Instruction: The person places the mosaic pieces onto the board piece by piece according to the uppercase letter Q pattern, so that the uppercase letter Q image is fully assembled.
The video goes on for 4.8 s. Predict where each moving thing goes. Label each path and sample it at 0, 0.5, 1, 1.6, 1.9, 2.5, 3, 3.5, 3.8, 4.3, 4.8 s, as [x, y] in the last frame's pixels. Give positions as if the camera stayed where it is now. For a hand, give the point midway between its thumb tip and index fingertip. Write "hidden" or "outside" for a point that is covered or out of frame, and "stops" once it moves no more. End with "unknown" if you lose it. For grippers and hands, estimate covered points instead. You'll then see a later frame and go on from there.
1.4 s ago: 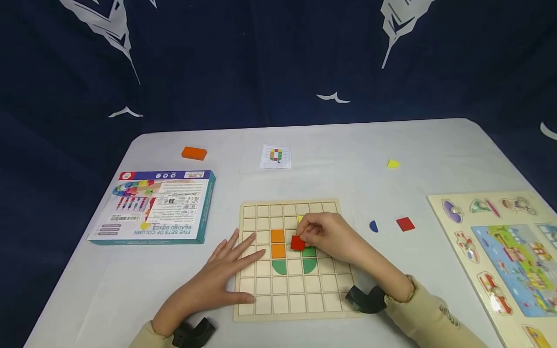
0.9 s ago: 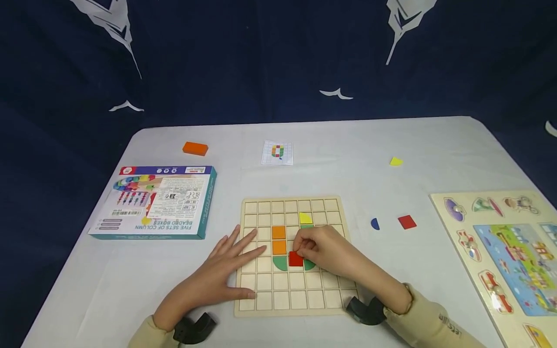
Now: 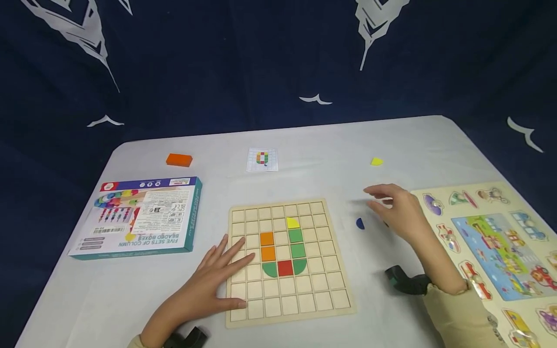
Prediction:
red square mosaic tile: [390, 218] [390, 217] [388, 217] [324, 196] [295, 200] [281, 220] [279, 224] stops
right hand: [371, 198] [388, 209] [390, 213] [327, 194] [298, 200] [280, 220] [278, 224] [288, 204] [350, 152] [386, 155] [379, 159]

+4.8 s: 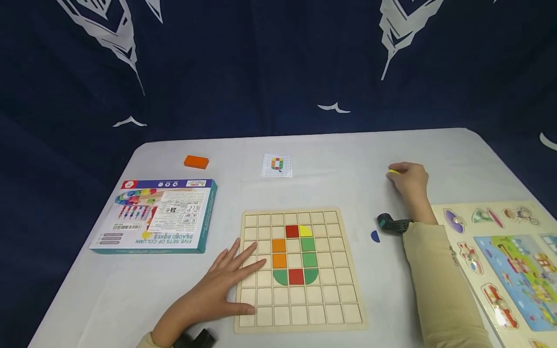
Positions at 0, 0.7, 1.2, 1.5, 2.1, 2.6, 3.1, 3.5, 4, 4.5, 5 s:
yellow quarter-circle mosaic tile: [393, 172] [396, 174] [360, 166] [317, 180] [278, 223] [279, 230] stops
blue semicircle mosaic tile: [375, 236] [375, 236] [375, 236] [375, 236] [375, 236] [375, 236] [375, 236] [375, 236] [375, 236] [375, 235] [360, 234]
right hand: [397, 170] [397, 172] [364, 165] [324, 178] [286, 218] [285, 226] [287, 226] [343, 210] [383, 232] [380, 236] [364, 236]

